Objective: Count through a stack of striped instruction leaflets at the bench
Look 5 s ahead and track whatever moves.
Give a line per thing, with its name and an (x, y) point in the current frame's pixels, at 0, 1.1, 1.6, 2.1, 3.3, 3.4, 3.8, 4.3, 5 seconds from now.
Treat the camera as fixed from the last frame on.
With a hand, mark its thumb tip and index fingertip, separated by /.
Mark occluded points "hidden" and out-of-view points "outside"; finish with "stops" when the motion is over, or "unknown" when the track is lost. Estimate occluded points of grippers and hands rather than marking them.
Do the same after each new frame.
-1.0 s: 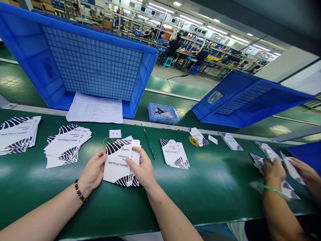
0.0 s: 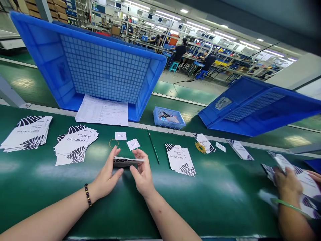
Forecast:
stack of striped instruction leaflets: (127, 162) (127, 160) (127, 159) (125, 161) (128, 185) stops
left hand: (121, 168)/(116, 148) (117, 164)/(119, 150) (117, 166)/(113, 148) (117, 163)/(116, 147) (119, 166)/(123, 157) (119, 166)/(122, 155) (116, 158)/(112, 165) (112, 155)/(114, 160) (121, 166)/(124, 172)
right hand: (131, 166)/(136, 152) (132, 163)/(132, 153) (134, 164)/(145, 148) (138, 164)/(135, 152) (130, 165)/(130, 153) stops

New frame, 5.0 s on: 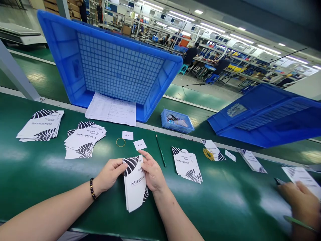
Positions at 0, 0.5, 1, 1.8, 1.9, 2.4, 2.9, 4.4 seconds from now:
stack of striped instruction leaflets: (135, 181) (134, 175) (134, 172) (138, 165) stops
left hand: (130, 164)/(132, 171) (129, 160)/(125, 170) (131, 163)/(133, 167) (134, 167)/(139, 171) (134, 167)/(138, 172) (135, 168)/(137, 174) stops
right hand: (140, 163)/(139, 151) (140, 160)/(139, 155) (144, 157)/(143, 154) (155, 153)/(154, 152) (155, 153)/(154, 154) (157, 153)/(155, 157) (155, 153)/(154, 154) (156, 153)/(156, 158)

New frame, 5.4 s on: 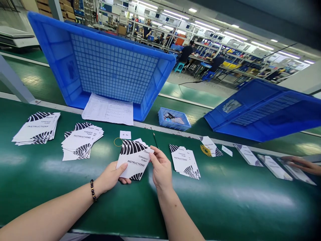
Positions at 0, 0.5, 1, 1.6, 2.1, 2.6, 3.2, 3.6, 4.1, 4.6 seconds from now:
right hand: (151, 152)/(151, 147) (148, 153)/(148, 147) (148, 153)/(148, 146) (149, 153)/(148, 153) (149, 153)/(149, 151) (149, 152)/(153, 149) (150, 152)/(154, 147) (150, 152)/(151, 150) (147, 153)/(148, 151) (146, 154)/(148, 152)

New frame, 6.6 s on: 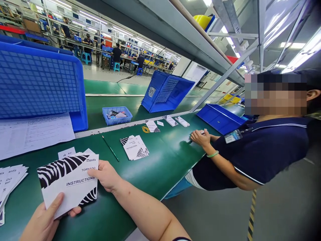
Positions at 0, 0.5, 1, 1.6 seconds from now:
stack of striped instruction leaflets: (70, 183) (77, 188) (83, 197) (83, 197)
left hand: (66, 194)/(73, 196) (69, 194)/(77, 196) (67, 192)/(60, 175) (66, 196)/(62, 177)
right hand: (86, 173)/(83, 168) (89, 168)/(91, 159) (101, 157)/(99, 148) (150, 131)/(153, 130)

